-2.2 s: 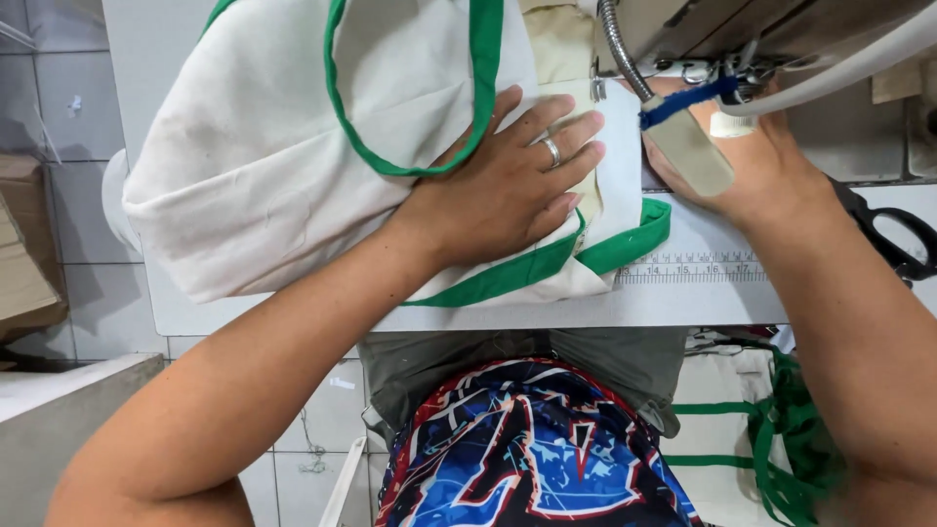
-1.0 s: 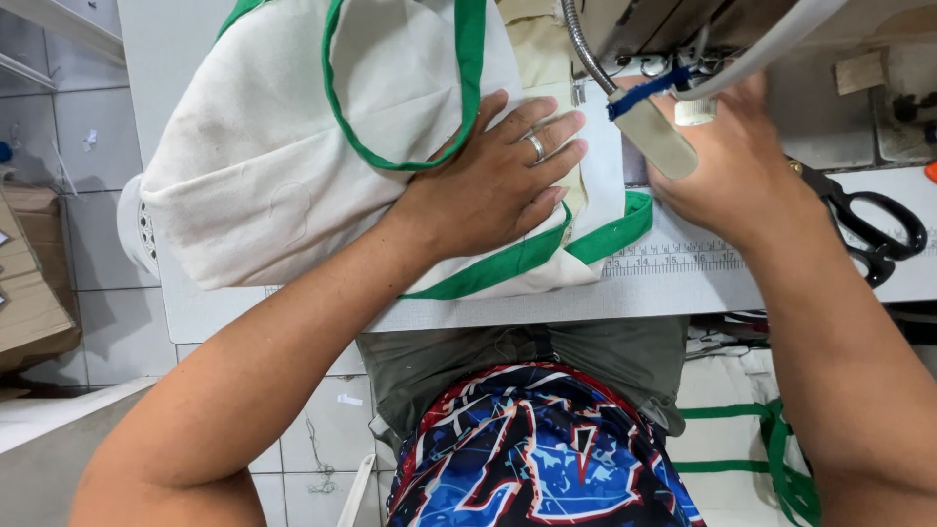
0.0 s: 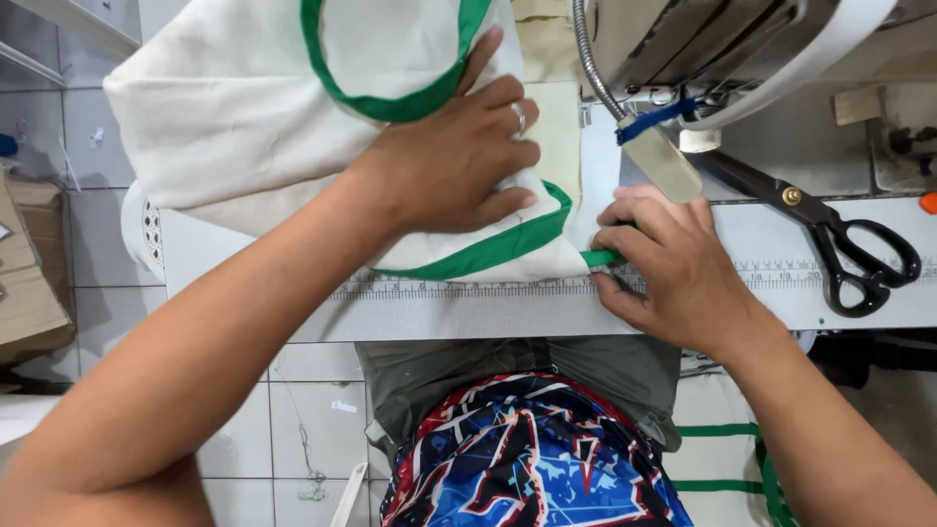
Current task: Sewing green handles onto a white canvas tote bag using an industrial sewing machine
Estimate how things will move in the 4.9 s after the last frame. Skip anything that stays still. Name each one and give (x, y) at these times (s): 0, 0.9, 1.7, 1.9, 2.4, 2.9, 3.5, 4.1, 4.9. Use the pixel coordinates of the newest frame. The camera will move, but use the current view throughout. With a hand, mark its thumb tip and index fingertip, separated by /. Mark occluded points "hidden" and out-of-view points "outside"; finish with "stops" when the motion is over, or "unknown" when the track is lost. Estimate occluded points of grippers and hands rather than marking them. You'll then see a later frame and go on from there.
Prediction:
white canvas tote bag with green handles: (344, 124) (399, 179) (418, 211) (421, 217) (427, 231) (434, 235) (429, 232) (424, 223) (413, 217)
left hand: (539, 199)/(518, 166) (503, 405)/(530, 351) (526, 288)/(519, 283) (518, 302)/(540, 234) (598, 261)/(555, 285) (591, 250)/(558, 278) (578, 252)/(567, 278) (579, 264)/(561, 293) (564, 272)/(569, 235)
right hand: (597, 271)/(600, 250) (753, 402)/(726, 296) (589, 360)/(574, 358) (586, 369)/(578, 367) (598, 390)/(585, 395) (597, 409)/(586, 414) (590, 413)/(579, 416) (625, 320)/(608, 291) (665, 273)/(680, 274)

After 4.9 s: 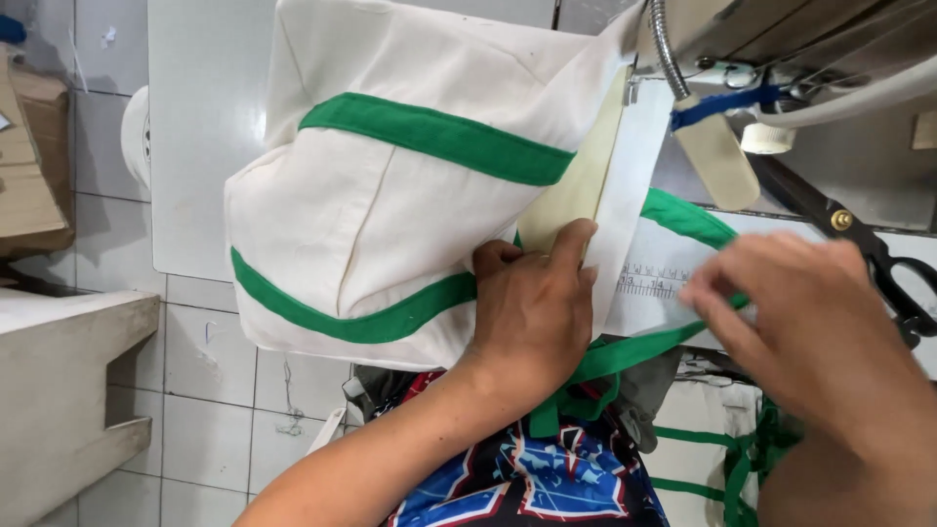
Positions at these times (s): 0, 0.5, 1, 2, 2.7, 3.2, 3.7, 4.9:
white canvas tote bag with green handles: (425, 190) (425, 200) (415, 203) (418, 196) (417, 205) (405, 198) (425, 194) (428, 198)
small beige cardboard piece: (925, 129) (925, 129) (922, 135) hidden (629, 157) (628, 156) (635, 158) (630, 167)
orange tailor's chalk: outside outside outside outside outside outside (901, 202) hidden
left hand: (577, 277)/(590, 237) (581, 268)/(596, 237) (590, 279)/(612, 212) (589, 279)/(611, 213) (588, 274)/(610, 214) (589, 264)/(597, 209) (585, 274)/(597, 220) (590, 274)/(599, 224)
right hand: (686, 296)/(701, 299) (620, 270)/(613, 262) (916, 149)/(927, 176) (655, 168)/(665, 181) (623, 169)/(645, 125) unknown

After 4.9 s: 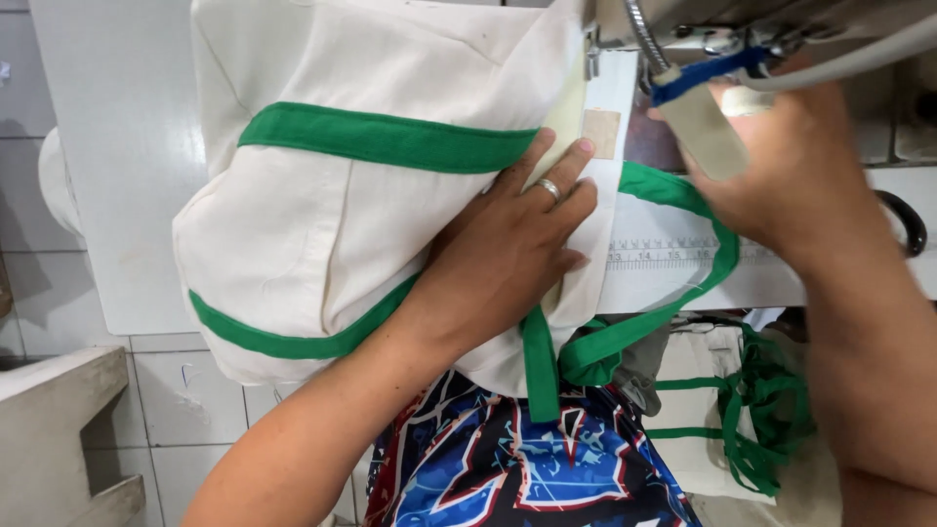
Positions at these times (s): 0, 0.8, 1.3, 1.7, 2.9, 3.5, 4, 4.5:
white canvas tote bag with green handles: (395, 198) (390, 199) (393, 188) (404, 180) (616, 202) (616, 202) (381, 159) (435, 192)
small beige cardboard piece: (599, 135) (768, 134) (907, 133) stops
left hand: (581, 254)/(583, 202) (584, 257)/(592, 189) (588, 238)/(609, 161) (603, 237)/(622, 166) unknown
right hand: (661, 131)/(683, 135) (729, 101)/(781, 160) (615, 155)/(622, 102) (752, 234)/(754, 155) outside outside unknown

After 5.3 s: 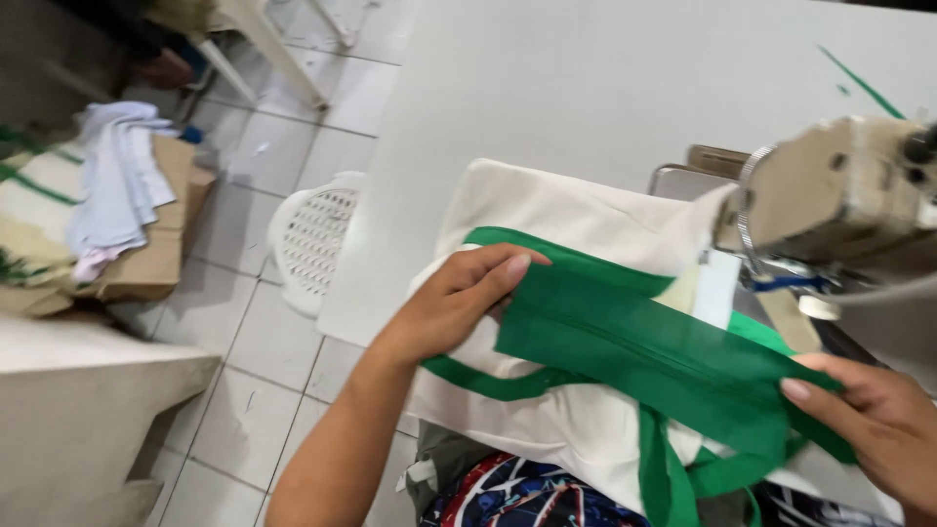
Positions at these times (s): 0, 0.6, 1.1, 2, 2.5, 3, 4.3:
black tailor's scissors: (846, 344) (846, 344) (846, 344) (880, 378) outside (827, 469) (801, 474)
green zipper fabric strip: (659, 351) (640, 347) (640, 346) (576, 324) (615, 317) (600, 327) (570, 383)
left hand: (526, 264)/(549, 270) (537, 310)/(541, 274) (538, 311)/(537, 290) (490, 300)/(485, 257) (609, 375)/(586, 353) (701, 417)/(699, 418) (658, 415)/(659, 408)
right hand: (785, 386)/(761, 377) (832, 356)/(751, 348) (819, 370)/(755, 345) (832, 361)/(855, 334) (866, 360)/(865, 346) (742, 438)/(759, 462) (703, 429)/(724, 468)

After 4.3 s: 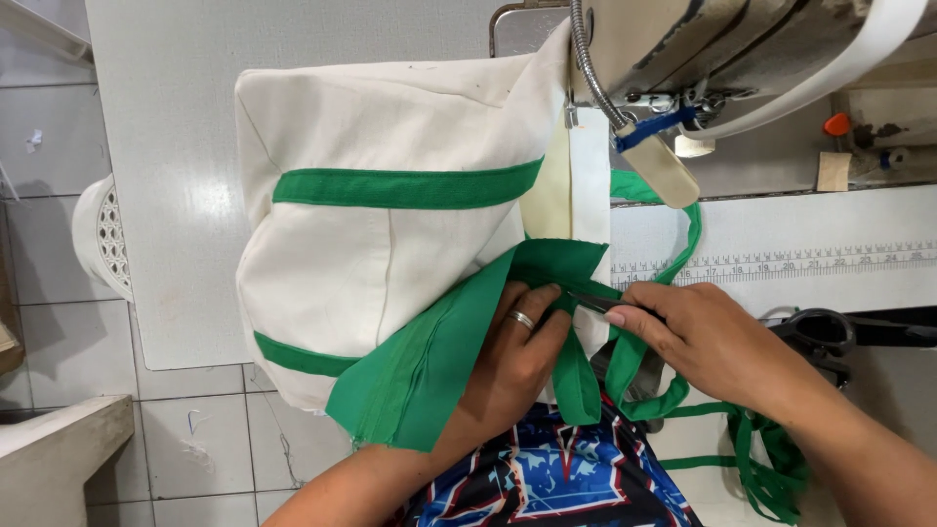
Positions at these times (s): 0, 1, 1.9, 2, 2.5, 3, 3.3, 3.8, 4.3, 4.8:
black tailor's scissors: (710, 325) (750, 343) (817, 221) (812, 201) (840, 219) stops
green zipper fabric strip: (461, 325) (459, 296) (489, 302) (487, 305) (599, 415) (614, 375) (618, 352) (614, 349) (647, 330) (651, 325)
left hand: (563, 323)/(561, 316) (545, 279)/(538, 290) (449, 395)/(382, 414) (418, 375)/(343, 376) (535, 454)/(505, 460) (589, 397)/(523, 448) (611, 365)/(549, 420) (627, 389)/(592, 413) (650, 324)/(619, 365) (659, 357)/(616, 375)
right hand: (613, 314)/(640, 344) (637, 360)/(648, 364) (770, 214)/(766, 209) (771, 191)/(776, 183) (609, 457)/(626, 308) (609, 403)/(639, 404) (619, 384)/(644, 385) (612, 396)/(668, 409) (653, 333)/(693, 362) (645, 375)/(692, 371)

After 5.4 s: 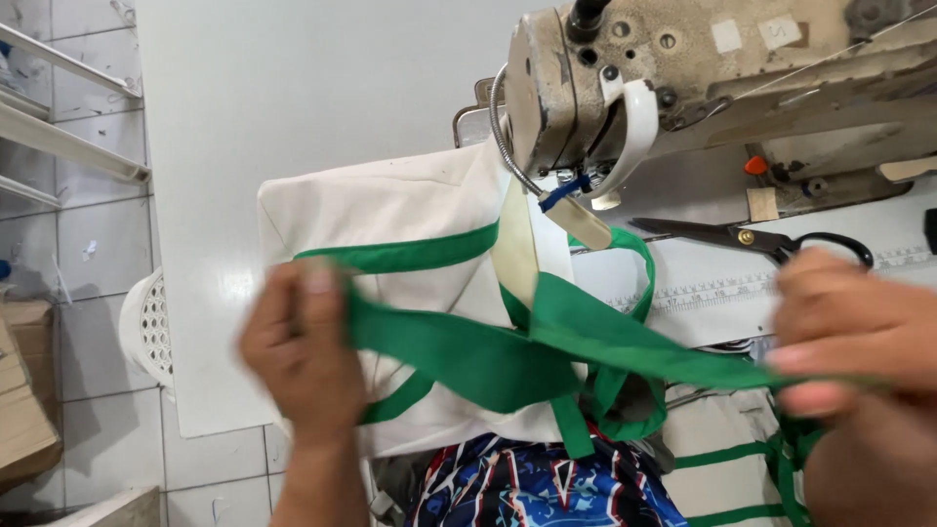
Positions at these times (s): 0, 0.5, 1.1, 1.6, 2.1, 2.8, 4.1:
white canvas tote bag with green handles: (417, 300) (417, 300) (417, 300) (417, 300) (417, 300) (417, 300) (399, 306)
green zipper fabric strip: (461, 354) (324, 282) (384, 276) (530, 436) (555, 395) (540, 324) (532, 327)
green zipper fabric strip: (644, 348) (696, 276) (742, 212) stops
left hand: (317, 270)/(338, 287) (126, 284)/(162, 316) (413, 281)/(399, 255) (506, 445)/(497, 428) (540, 364)/(545, 341) (492, 226)/(502, 234) (512, 286)/(500, 230)

